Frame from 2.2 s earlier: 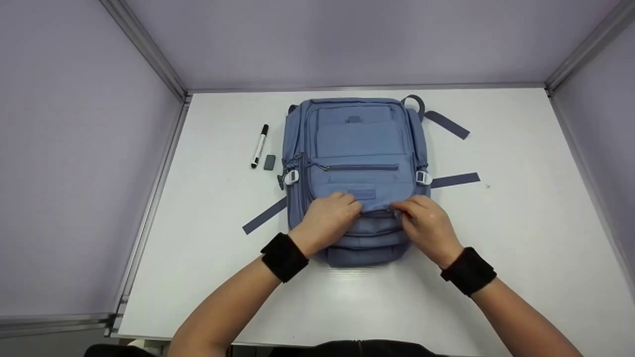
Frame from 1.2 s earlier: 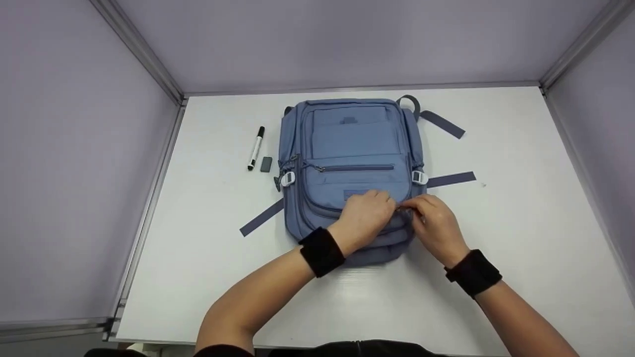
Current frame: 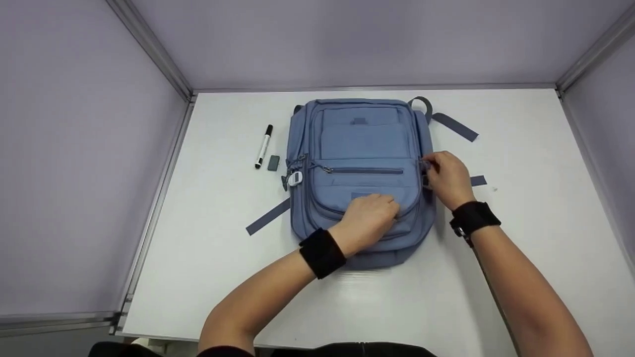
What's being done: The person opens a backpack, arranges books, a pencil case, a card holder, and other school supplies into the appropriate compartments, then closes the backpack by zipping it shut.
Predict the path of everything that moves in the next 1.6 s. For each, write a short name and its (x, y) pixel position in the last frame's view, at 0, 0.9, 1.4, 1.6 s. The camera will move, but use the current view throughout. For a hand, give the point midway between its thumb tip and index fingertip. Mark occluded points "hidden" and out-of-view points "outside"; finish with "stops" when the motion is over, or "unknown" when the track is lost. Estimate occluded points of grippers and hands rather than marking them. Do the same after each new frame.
left hand: (394, 215) (368, 207) (369, 177) (368, 176)
right hand: (426, 161) (407, 192) (408, 171) (408, 167)

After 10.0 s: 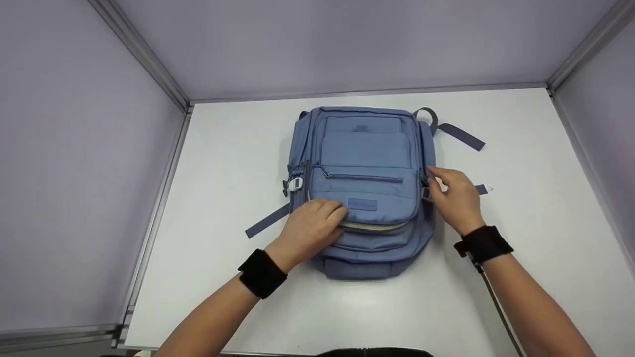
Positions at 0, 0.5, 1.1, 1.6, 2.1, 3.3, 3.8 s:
left hand: (344, 217) (383, 216) (380, 221) (380, 221) (380, 220) (391, 225) (374, 226)
right hand: (429, 173) (422, 170) (424, 182) (423, 209) (410, 231) (401, 220) (405, 219)

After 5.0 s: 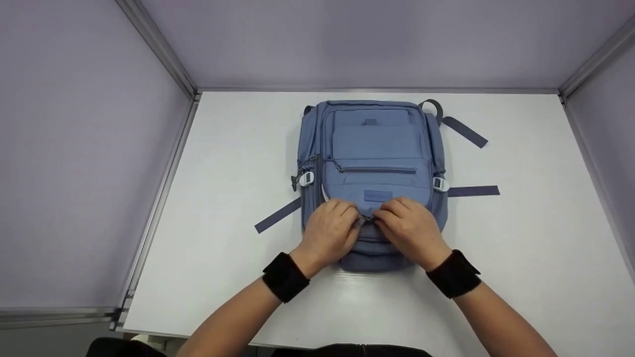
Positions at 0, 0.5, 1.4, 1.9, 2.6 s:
left hand: (358, 216) (347, 212) (347, 215) (351, 217) (330, 206)

